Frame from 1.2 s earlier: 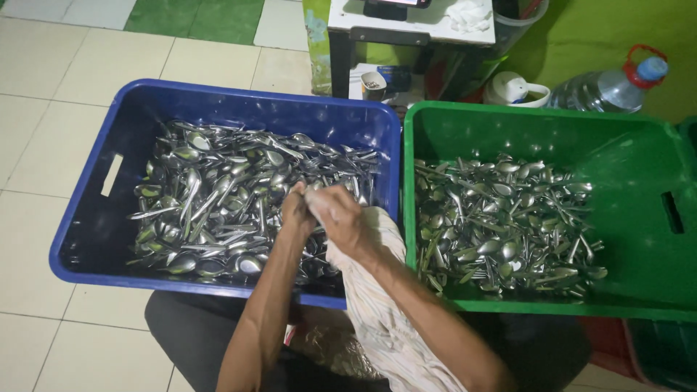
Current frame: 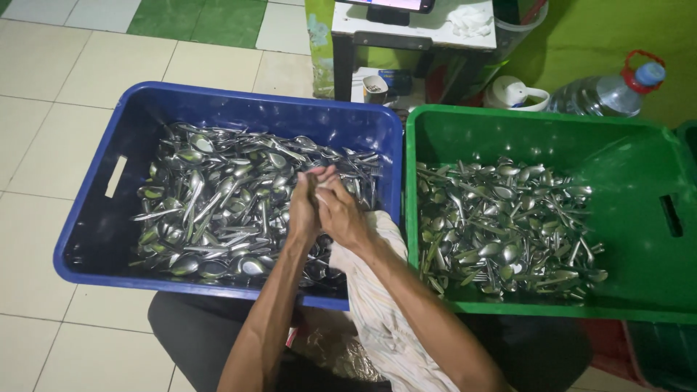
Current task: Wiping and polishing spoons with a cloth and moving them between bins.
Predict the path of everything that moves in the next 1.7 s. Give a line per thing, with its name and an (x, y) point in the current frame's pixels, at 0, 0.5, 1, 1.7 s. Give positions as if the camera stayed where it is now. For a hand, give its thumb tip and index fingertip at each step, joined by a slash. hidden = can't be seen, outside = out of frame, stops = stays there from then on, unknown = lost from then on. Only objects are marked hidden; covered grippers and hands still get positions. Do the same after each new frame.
metal spoon: (315, 189) (317, 186) (295, 181) (306, 185)
left hand: (298, 174)/(325, 170) (309, 174)/(330, 167) (288, 178)/(287, 172) (292, 173)/(290, 179)
right hand: (320, 199)/(314, 192) (318, 199)/(314, 193) (334, 203)/(339, 197) (327, 204)/(333, 193)

